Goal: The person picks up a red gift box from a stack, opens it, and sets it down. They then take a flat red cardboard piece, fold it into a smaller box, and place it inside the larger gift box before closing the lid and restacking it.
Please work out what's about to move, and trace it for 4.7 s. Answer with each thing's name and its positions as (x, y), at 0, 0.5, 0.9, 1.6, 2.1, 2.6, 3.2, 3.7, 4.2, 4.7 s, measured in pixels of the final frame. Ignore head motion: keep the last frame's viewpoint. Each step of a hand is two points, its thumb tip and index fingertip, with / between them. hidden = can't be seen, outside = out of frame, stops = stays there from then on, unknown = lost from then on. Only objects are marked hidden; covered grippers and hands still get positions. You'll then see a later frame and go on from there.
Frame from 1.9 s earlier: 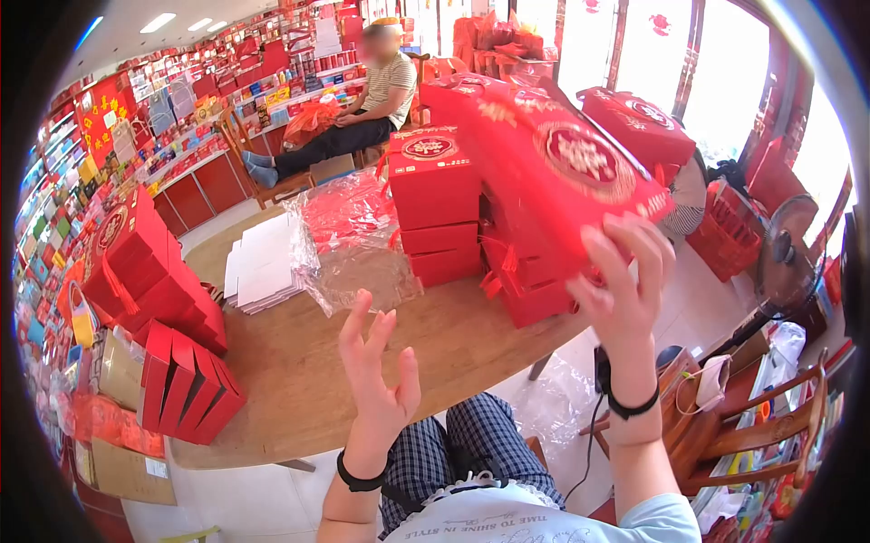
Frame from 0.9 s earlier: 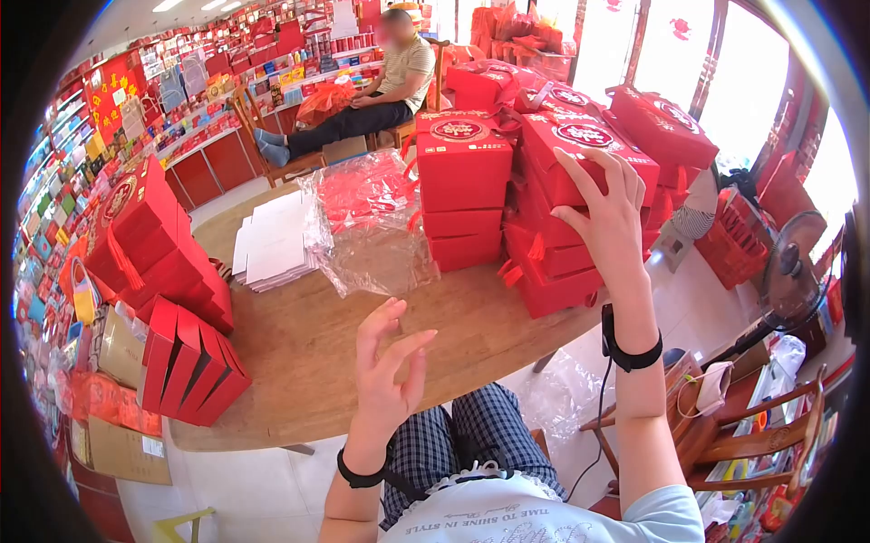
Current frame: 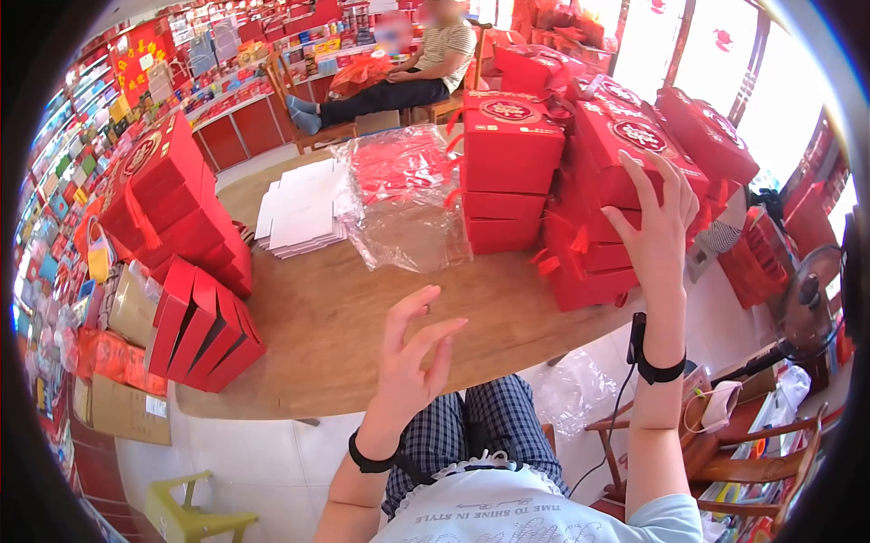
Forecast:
red gift box with gold emblem: (633, 152) (627, 154) (627, 153) (627, 153) (631, 151) (640, 141) (442, 291) (400, 325) (454, 326) (439, 323)
left hand: (442, 337)/(458, 323) (433, 343)/(446, 326) (431, 347)/(442, 329) (428, 350)/(441, 334) (430, 350)/(441, 333) (427, 349)/(438, 335) (380, 334)/(396, 310) (365, 354)/(385, 336) (393, 358)/(409, 341) (382, 352)/(396, 339)
right hand: (614, 209)/(627, 157) (612, 207)/(624, 155) (610, 207)/(622, 155) (609, 204)/(621, 154) (609, 207)/(618, 161) (610, 208)/(622, 165) (456, 401)/(429, 400) (494, 389)/(511, 334) (525, 386)/(528, 355) (507, 379)/(504, 360)

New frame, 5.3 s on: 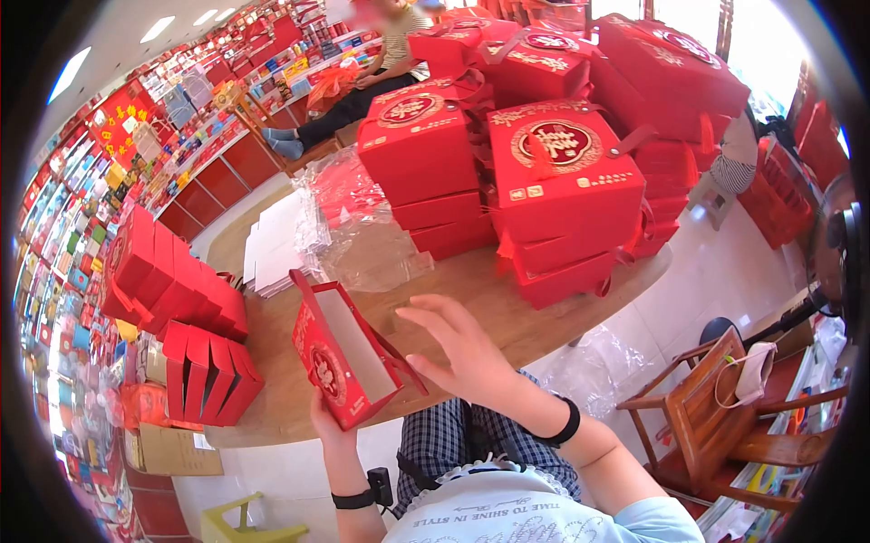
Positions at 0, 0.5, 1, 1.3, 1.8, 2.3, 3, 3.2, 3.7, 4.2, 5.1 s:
red gift box with gold emblem: (343, 353) (352, 361) (343, 365) (337, 368) (335, 367) (332, 368) (341, 385) (325, 390) (299, 416) (286, 418) (284, 420)
red tray with white inside: (177, 369) (177, 369) (177, 369) (177, 369) (177, 369) (177, 369) (177, 369) (177, 369) (177, 369) (177, 369) (366, 340)
right hand: (415, 362)/(403, 319) (380, 305)/(387, 253) (406, 133)/(458, 96) (411, 133)/(455, 96) (412, 135)/(443, 97) (367, 206)/(370, 157) (367, 384)/(356, 348) (357, 385)/(346, 352) (258, 393)/(246, 370) (180, 382)/(161, 367) (381, 382)/(381, 375)

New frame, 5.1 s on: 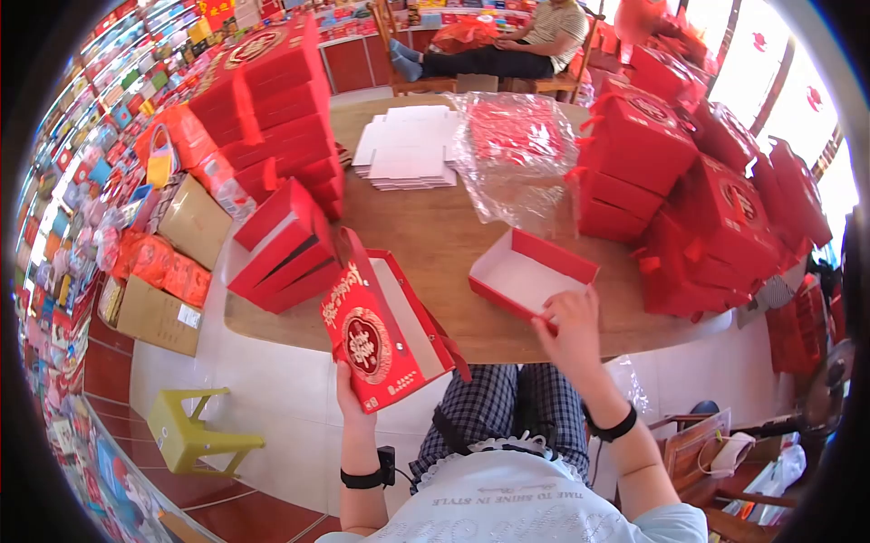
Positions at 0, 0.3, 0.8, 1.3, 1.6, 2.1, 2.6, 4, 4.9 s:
red gift box with gold emblem: (381, 330) (414, 322) (433, 313) (479, 321) (491, 317) (521, 306) (568, 290) stops
red tray with white inside: (533, 276) (528, 293) (569, 307) (577, 286) (570, 287) (560, 314) hidden hidden hidden
stack of red gift boxes: (629, 163) (629, 163) (629, 163) (629, 163) (629, 163) (629, 163) (629, 163) (613, 141) (643, 157)
left hand: (339, 361)/(351, 344) (366, 349)/(379, 332) (386, 332)/(394, 316) (437, 337)/(435, 319) (450, 336)/(446, 320) (469, 321)/(469, 309) (544, 232)/(528, 203) (570, 91)/(580, 103) (613, 102)/(611, 122)
right hand: (539, 321)/(549, 314) (568, 293)/(575, 286) (630, 311)/(632, 316) (632, 302)/(635, 309) (625, 302)/(626, 309) (584, 330)/(572, 321) (641, 248)/(658, 227) (610, 207)/(640, 184) (638, 201)/(670, 190)

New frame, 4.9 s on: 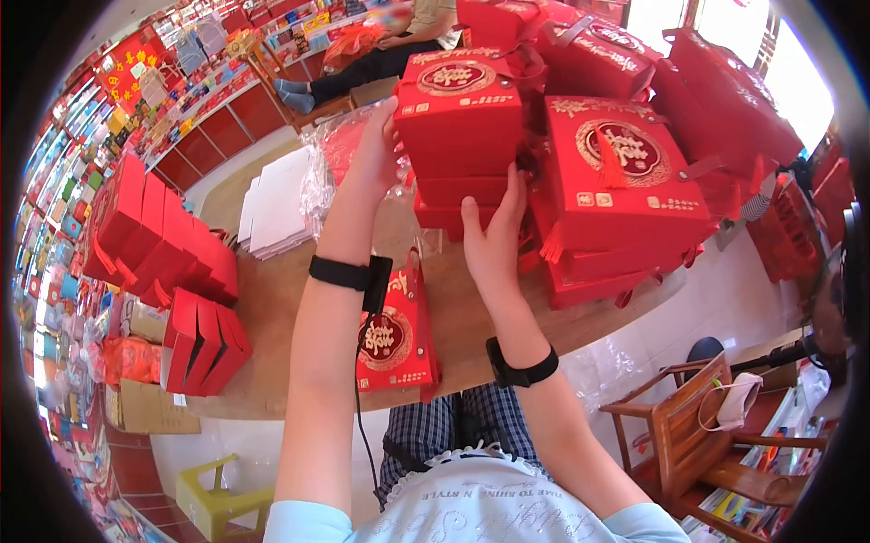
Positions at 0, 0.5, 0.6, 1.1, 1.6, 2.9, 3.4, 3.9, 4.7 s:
red gift box with gold emblem: (394, 337) (394, 337) (394, 337) (394, 337) (394, 337) (394, 337) (362, 334) (488, 309) (500, 297)
left hand: (392, 96)/(421, 113) (401, 132)/(435, 152) (400, 135)/(430, 152) (457, 177)/(446, 148) (513, 214)/(517, 202) (345, 353)/(319, 337) (347, 370)/(330, 340) (463, 367)/(442, 317) (318, 301)/(318, 280)

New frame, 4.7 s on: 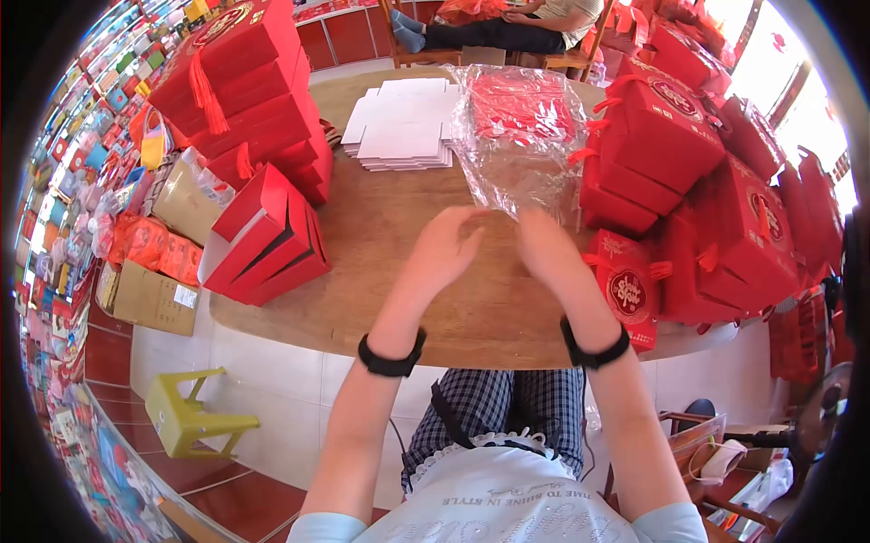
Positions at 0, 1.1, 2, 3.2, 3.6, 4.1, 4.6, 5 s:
flat red cardboard box sleeve: hidden hidden hidden (480, 271) (538, 327) (536, 333) (551, 324) (530, 364)
clear plastic bag of red flat boxes: (518, 138) (505, 167) (503, 174) (572, 202) stops
left hand: (480, 234)/(484, 212) (411, 191)/(408, 178) (494, 157)/(459, 139) (411, 254)/(402, 216) (454, 335)/(436, 295) (496, 372)/(495, 353) (488, 408)/(503, 350) (464, 376)/(464, 363)
right hand: (522, 235)/(522, 222) (448, 265)/(446, 228) (537, 173)/(572, 161) (502, 323)/(510, 290) (592, 360)/(600, 328) (597, 352)/(615, 311) (618, 339)/(622, 315) (604, 347)/(637, 303)

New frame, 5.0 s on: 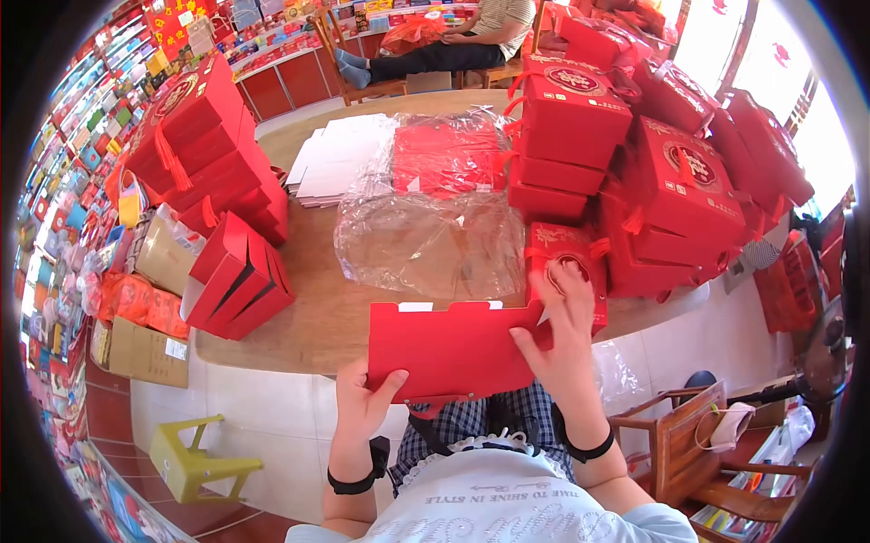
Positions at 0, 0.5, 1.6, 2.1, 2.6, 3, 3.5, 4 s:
flat red cardboard box sleeve: (455, 350) (435, 361) (445, 427) (435, 373) (446, 361) (452, 345) (466, 338) (424, 304)
left hand: (401, 369)/(400, 358) (384, 375)/(380, 361) (423, 414)/(451, 382) (399, 363)/(394, 337) (399, 370)/(388, 342) (394, 368)/(390, 348) (399, 370)/(382, 305) (355, 303)/(352, 275)
right hand: (528, 325)/(547, 276) (510, 350)/(513, 328) (497, 426)/(492, 425) (507, 374)/(521, 305) (503, 363)/(497, 338) (524, 368)/(512, 351) (520, 351)/(532, 291) (490, 276)/(489, 251)

